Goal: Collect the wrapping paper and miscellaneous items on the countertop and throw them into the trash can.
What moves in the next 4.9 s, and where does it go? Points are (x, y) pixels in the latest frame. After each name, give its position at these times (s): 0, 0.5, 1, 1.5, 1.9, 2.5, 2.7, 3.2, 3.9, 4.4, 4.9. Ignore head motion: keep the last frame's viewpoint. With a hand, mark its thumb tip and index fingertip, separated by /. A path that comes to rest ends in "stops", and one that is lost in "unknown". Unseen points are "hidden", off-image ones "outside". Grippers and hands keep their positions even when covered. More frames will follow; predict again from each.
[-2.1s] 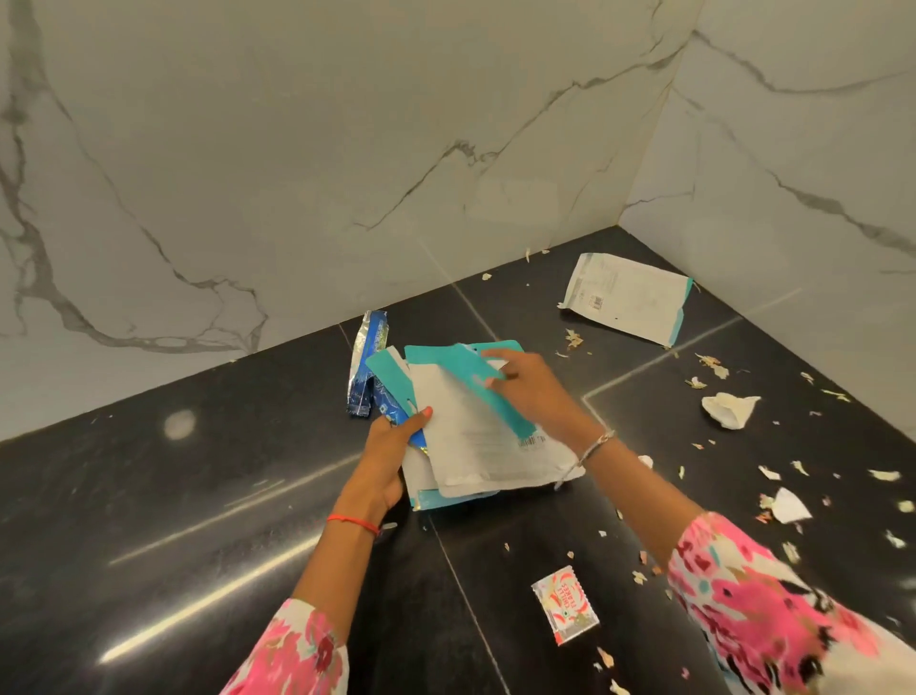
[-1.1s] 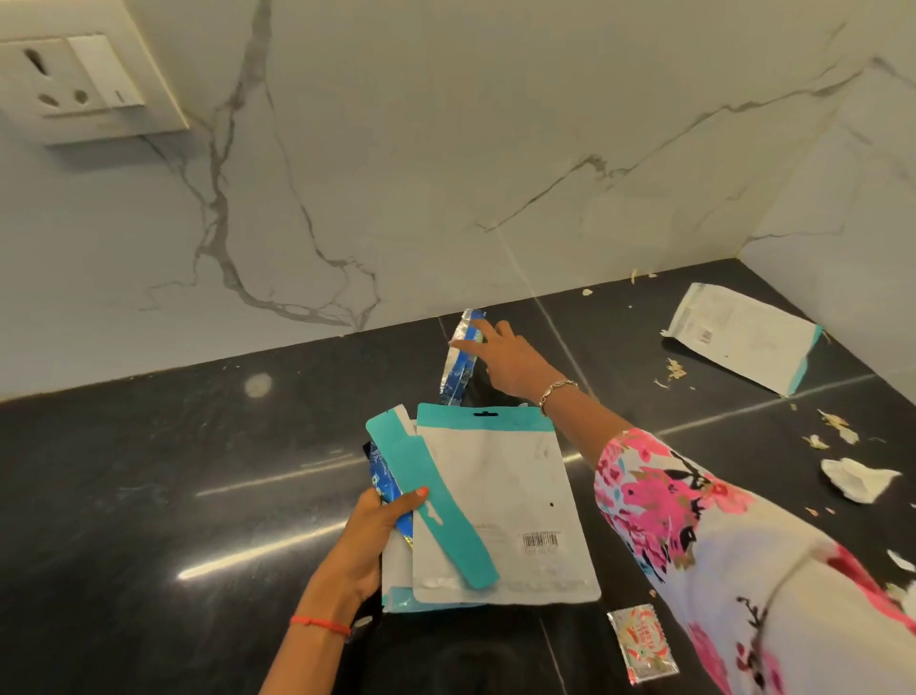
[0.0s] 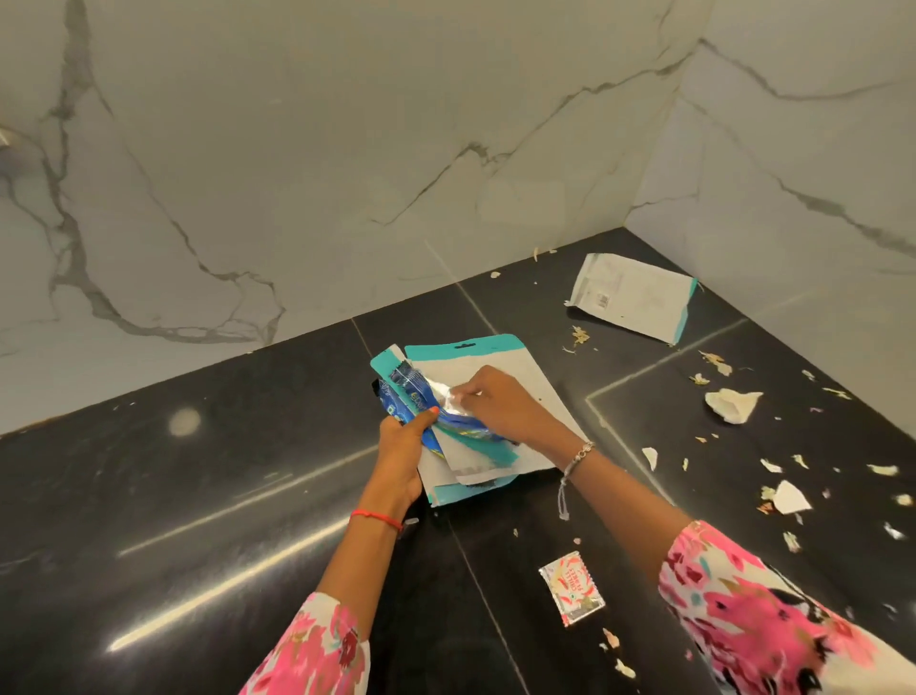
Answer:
stack of white and teal pouches: (472, 416) (499, 374) (507, 389) (510, 501) (499, 551) (509, 505) (502, 490) (497, 486) (474, 516) (464, 565) outside
teal packaging strip: (447, 430) (470, 383) (479, 396) (499, 479) (530, 559) (533, 507) (528, 489) (521, 477) (500, 505) (488, 563) outside
blue and silver foil wrapper: (441, 403) (479, 363) (489, 374) (448, 426) (437, 477) (419, 450) (417, 438) (420, 425) (391, 458) (366, 502) outside
white pouch with barcode: (633, 297) (631, 288) (626, 282) (562, 416) (557, 489) (540, 437) (532, 421) (525, 406) (500, 434) (487, 484) outside
small red and white sachet: (571, 588) (571, 588) (571, 588) (571, 588) (571, 588) (571, 588) (571, 588) (571, 588) (565, 575) (638, 600) outside
left hand: (436, 410)/(436, 404) (457, 369)/(458, 362) (467, 379)/(466, 376) (475, 440)/(479, 442) (474, 496)/(475, 472) (461, 456)/(458, 438) (458, 443)/(454, 425) (456, 429)/(453, 416) (433, 463)/(429, 452) (416, 510)/(414, 495) outside
right hand: (457, 391)/(451, 394) (624, 314)/(690, 313) (658, 324)/(664, 318) (624, 447)/(623, 424) (628, 548)/(632, 528) (746, 547)/(748, 538) (742, 486)/(752, 453) (711, 424)/(719, 388) (564, 572)/(590, 546) (621, 610)/(627, 612) outside

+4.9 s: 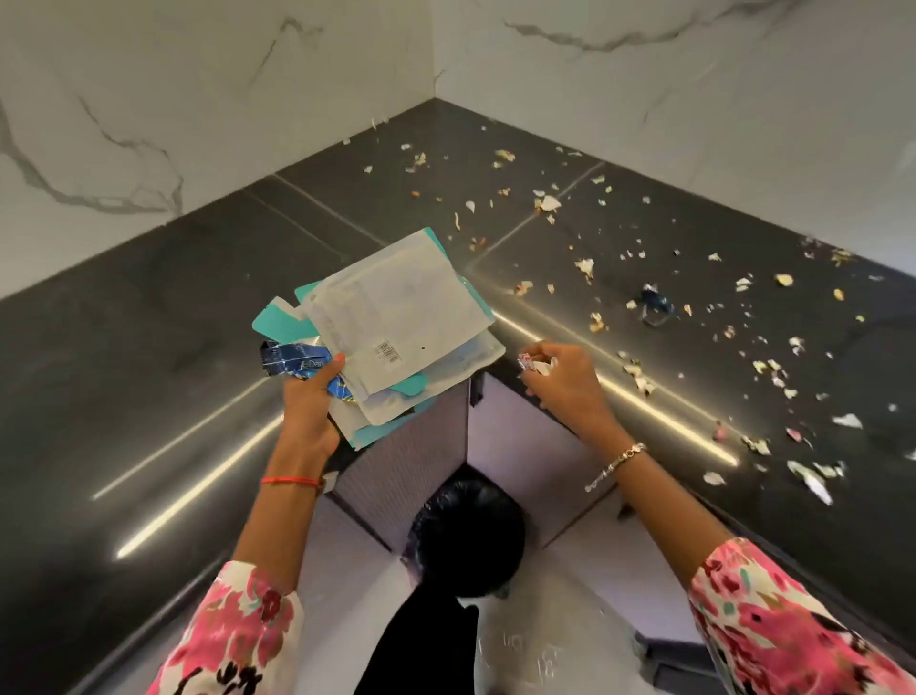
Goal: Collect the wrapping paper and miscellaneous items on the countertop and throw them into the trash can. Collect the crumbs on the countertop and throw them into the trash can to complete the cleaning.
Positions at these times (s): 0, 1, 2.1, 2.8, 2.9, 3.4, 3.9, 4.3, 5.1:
stack of white and teal pouches: (394, 404) (456, 558) (458, 503) stops
teal packaging strip: (409, 385) (460, 592) hidden hidden hidden hidden hidden hidden hidden
blue and silver foil wrapper: (298, 361) (418, 536) (421, 548) stops
white pouch with barcode: (398, 310) (467, 543) stops
small red and white sachet: (537, 364) (529, 554) (498, 539) stops
pile of crumbs and peels: (759, 373) (759, 373) (759, 373) (759, 373) (759, 373) (759, 373) (759, 373) (759, 373) (707, 404)
left hand: (343, 359)/(339, 343) (433, 550)/(432, 532) (472, 567)/(461, 526) (528, 497)/(512, 416) (557, 475)/(539, 392) (615, 424)/(609, 360) (612, 373)/(612, 338) (639, 358)/(636, 323) (659, 326)/(653, 295)
right hand: (525, 373)/(517, 355) (525, 551)/(525, 534) (480, 557)/(491, 522) (578, 506)/(599, 442) (618, 488)/(645, 421) (796, 471)/(855, 450) (689, 396)/(738, 384) outside (776, 348)/(806, 332)

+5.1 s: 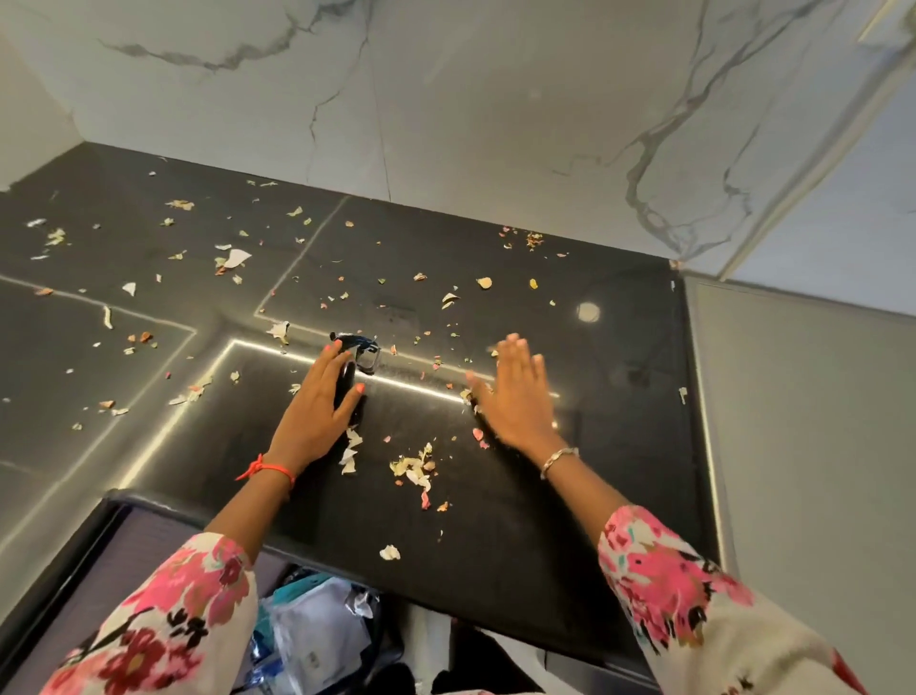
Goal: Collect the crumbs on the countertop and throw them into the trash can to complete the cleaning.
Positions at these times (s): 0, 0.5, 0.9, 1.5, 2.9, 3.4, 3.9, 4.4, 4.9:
curled blue wrapper strip: (359, 351) (355, 335) (355, 336) (355, 335) (355, 331) (356, 328) (362, 336) (319, 332) (319, 332)
pile of crumbs and peels: (429, 451) (440, 443) (440, 443) (440, 443) (440, 443) (440, 443) (431, 426) (391, 398) (349, 400)
left hand: (361, 384)/(352, 347) (371, 340)/(358, 311) (369, 340)/(357, 311) (369, 341)/(356, 310) (369, 339)/(358, 311) (367, 334)/(355, 305) (354, 333)/(360, 311) (309, 375)/(324, 361) (260, 418)/(268, 389)
right hand: (469, 374)/(503, 339) (532, 263)/(557, 244) (501, 247)/(522, 230) (465, 251)/(475, 230) (433, 273)/(434, 259) (434, 266)/(451, 244) (383, 355)/(366, 355) (392, 386)/(442, 363) (387, 461)/(455, 436)

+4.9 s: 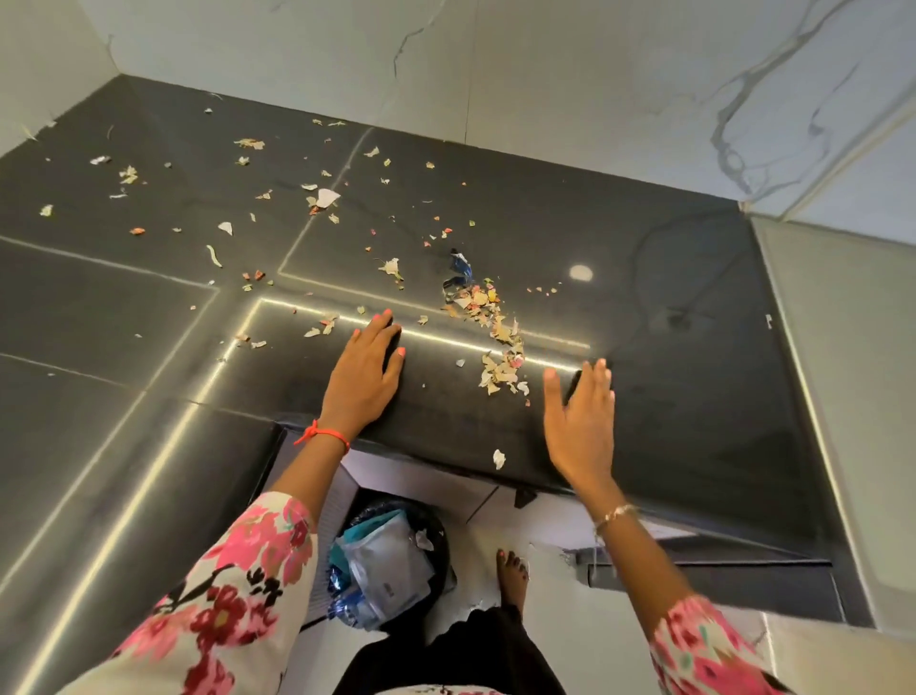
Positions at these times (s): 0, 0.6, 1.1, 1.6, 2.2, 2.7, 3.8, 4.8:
pile of crumbs and peels: (490, 327) (470, 314) (449, 311) (449, 311) (449, 311) (449, 311) (437, 314) (434, 311)
left hand: (399, 347)/(396, 321) (392, 344)/(396, 321) (376, 304)/(381, 289) (359, 249)/(354, 231) (358, 248)/(350, 223) (356, 246)/(346, 222) (336, 256)/(337, 240) (282, 280)/(240, 269)
right hand: (547, 376)/(586, 359) (498, 308)/(540, 292) (487, 261)/(522, 246) (429, 224)/(443, 201) (423, 175)/(435, 157) (388, 165)/(393, 142) (411, 277)/(396, 259) (427, 267)/(421, 253)

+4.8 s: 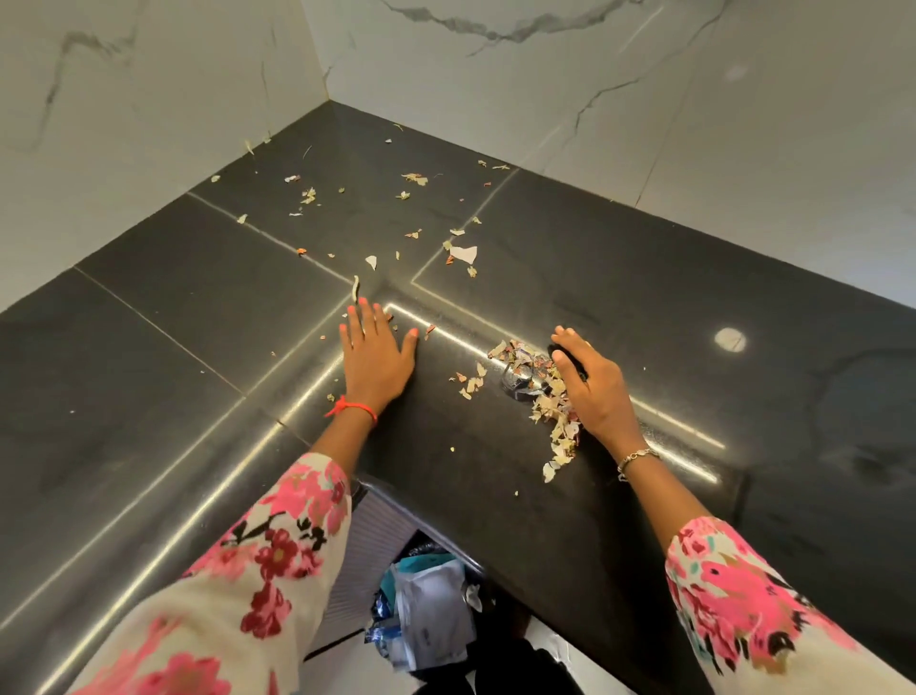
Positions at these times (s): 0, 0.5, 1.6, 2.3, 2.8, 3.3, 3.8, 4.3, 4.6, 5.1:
curled blue wrapper strip: (521, 377) (521, 377) (487, 405) (514, 414) (472, 409) (463, 441) (411, 459) (406, 469) (385, 471) (387, 469)
pile of crumbs and peels: (551, 401) (546, 400) (533, 436) (534, 433) (489, 431) (484, 445) (442, 454) (436, 468) (416, 469) (416, 466)
left hand: (406, 329)/(372, 307) (365, 375)/(325, 355) (429, 391)/(424, 358) (422, 385)/(424, 369) (464, 395)/(500, 384) (485, 398)/(514, 385) (434, 415)/(450, 399) (429, 426)/(443, 413) (407, 430)/(422, 414) (408, 428)/(422, 411)
right hand: (555, 354)/(553, 333) (560, 353)/(553, 337) (467, 407)/(455, 379) (533, 418)/(514, 411) (482, 407)/(469, 399) (478, 400)/(461, 393) (495, 403)/(503, 364) (515, 475)/(562, 427) (453, 443)/(485, 395) (494, 459)/(477, 437)

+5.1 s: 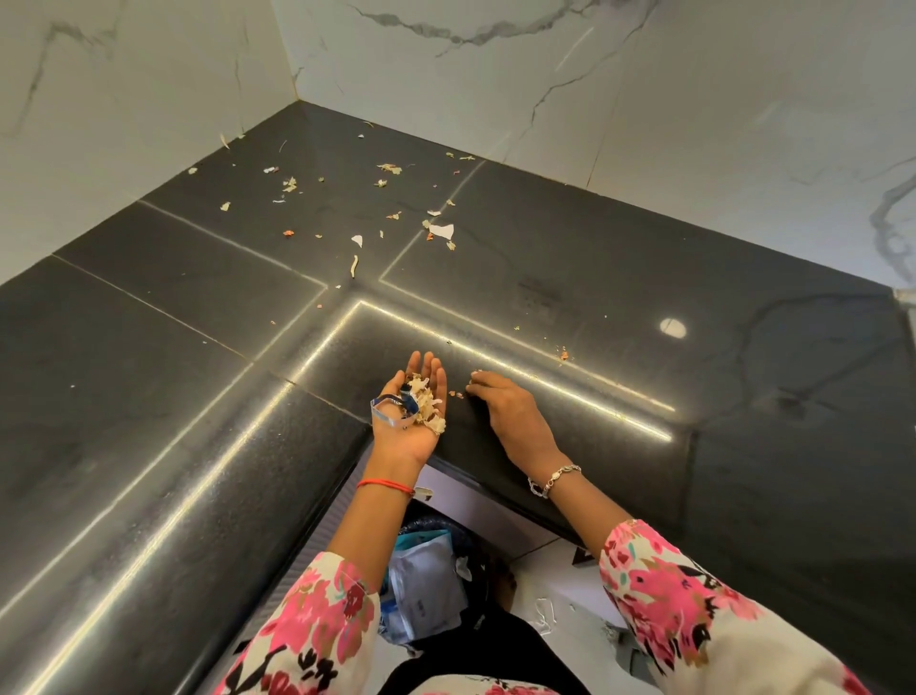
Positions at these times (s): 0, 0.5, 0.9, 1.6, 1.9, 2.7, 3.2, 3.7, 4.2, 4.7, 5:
curled blue wrapper strip: (395, 408) (412, 405) (415, 400) (383, 424) (370, 477) (427, 500) (408, 492) (408, 489) (391, 569) (416, 603) (438, 571)
pile of crumbs and peels: (422, 401) (440, 402) (443, 391) (415, 409) (402, 460) (446, 503) (432, 498) (427, 497) (412, 576) (427, 608) hidden
left hand: (411, 371)/(425, 352) (427, 368)/(445, 349) (433, 360)/(448, 344) (405, 375)/(420, 360) (394, 422)/(412, 411) (464, 481)/(478, 476) (465, 472)/(461, 471) (430, 470)/(459, 468) (411, 544)/(438, 549) (422, 595)/(416, 594) unknown
right hand: (487, 395)/(470, 380) (441, 375)/(428, 360) (492, 349)/(469, 317) (456, 392)/(469, 350) (457, 334)/(461, 305) (444, 446)/(474, 397) (422, 466)/(420, 405) (420, 487)/(428, 423) (473, 524)/(455, 518) (464, 582)/(461, 582) unknown

